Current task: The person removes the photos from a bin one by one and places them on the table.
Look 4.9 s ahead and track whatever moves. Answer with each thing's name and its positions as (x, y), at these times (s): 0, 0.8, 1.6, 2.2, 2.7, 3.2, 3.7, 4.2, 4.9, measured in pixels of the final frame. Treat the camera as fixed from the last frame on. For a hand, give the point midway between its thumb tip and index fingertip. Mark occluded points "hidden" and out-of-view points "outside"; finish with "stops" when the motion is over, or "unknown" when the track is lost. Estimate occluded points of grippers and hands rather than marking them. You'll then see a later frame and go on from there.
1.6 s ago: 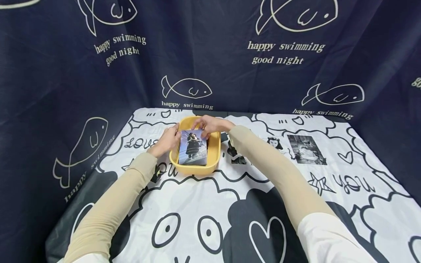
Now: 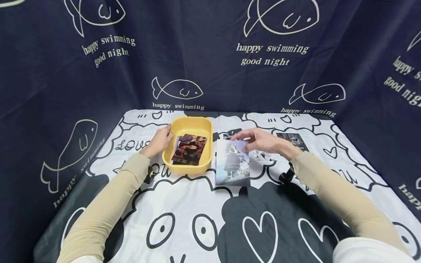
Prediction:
blue photo of a figure in black: (233, 162) (239, 188) stops
right hand: (241, 145) (245, 171) (229, 146) (201, 127) (197, 128) (198, 132) (199, 135) (199, 139) (204, 142)

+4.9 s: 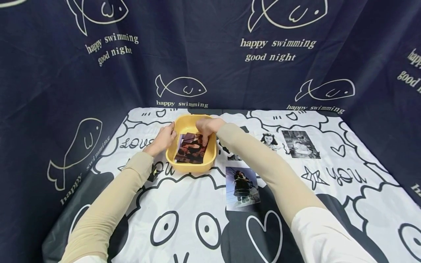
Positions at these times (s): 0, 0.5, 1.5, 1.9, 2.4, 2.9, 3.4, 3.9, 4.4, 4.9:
dark red-brown photo: (191, 148) (190, 148) (190, 148) (190, 148) (191, 149) (193, 148) (194, 144) (197, 133) (215, 137) (252, 157)
right hand: (207, 140) (200, 138) (196, 140) (196, 138) (195, 138) (195, 137) (196, 129) (200, 118) (218, 120) (255, 140)

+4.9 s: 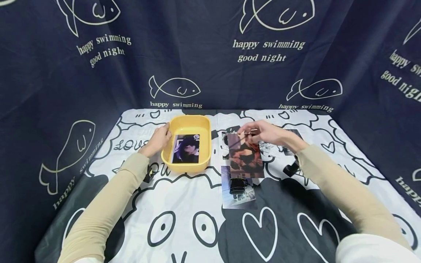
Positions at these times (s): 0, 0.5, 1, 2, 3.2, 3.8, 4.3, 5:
dark red-brown photo: (245, 155) (269, 179) (275, 185) (263, 191) stops
right hand: (249, 138) (271, 160) (276, 168) (241, 138) (195, 130) (193, 133) (192, 135) (190, 136)

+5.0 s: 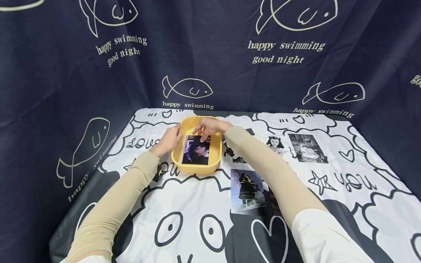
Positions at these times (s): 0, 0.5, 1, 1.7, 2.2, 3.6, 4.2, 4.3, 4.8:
purple portrait photo: (195, 150) (195, 150) (196, 150) (196, 150) (195, 148) (199, 139) (213, 133) (218, 135) (248, 148)
right hand: (201, 137) (203, 138) (204, 140) (205, 139) (204, 136) (206, 124) (222, 117) (227, 118) (254, 129)

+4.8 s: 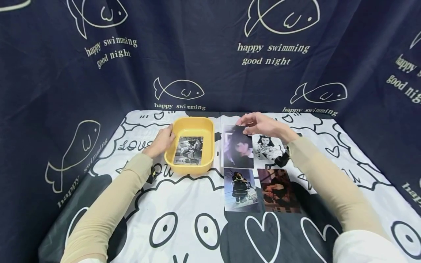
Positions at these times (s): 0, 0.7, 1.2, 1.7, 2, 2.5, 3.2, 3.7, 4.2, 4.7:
purple portrait photo: (238, 147) (292, 165) (314, 180) (314, 185) (313, 185) stops
right hand: (245, 129) (297, 147) (317, 162) (315, 169) (314, 170) (297, 150) (244, 122) (210, 119) (197, 130) (193, 135)

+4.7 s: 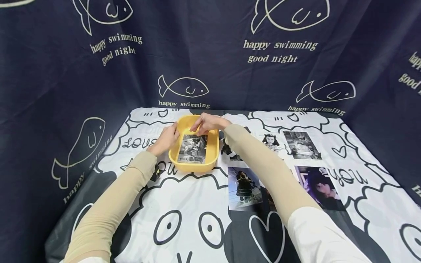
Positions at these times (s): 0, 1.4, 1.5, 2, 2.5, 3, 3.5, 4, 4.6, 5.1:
black-and-white photo: (193, 149) (193, 150) (193, 150) (194, 150) (195, 150) (195, 149) (196, 145) (198, 137) (220, 136) (246, 141)
right hand: (198, 133) (201, 138) (201, 138) (201, 139) (200, 138) (199, 137) (201, 130) (204, 120) (225, 118) (251, 122)

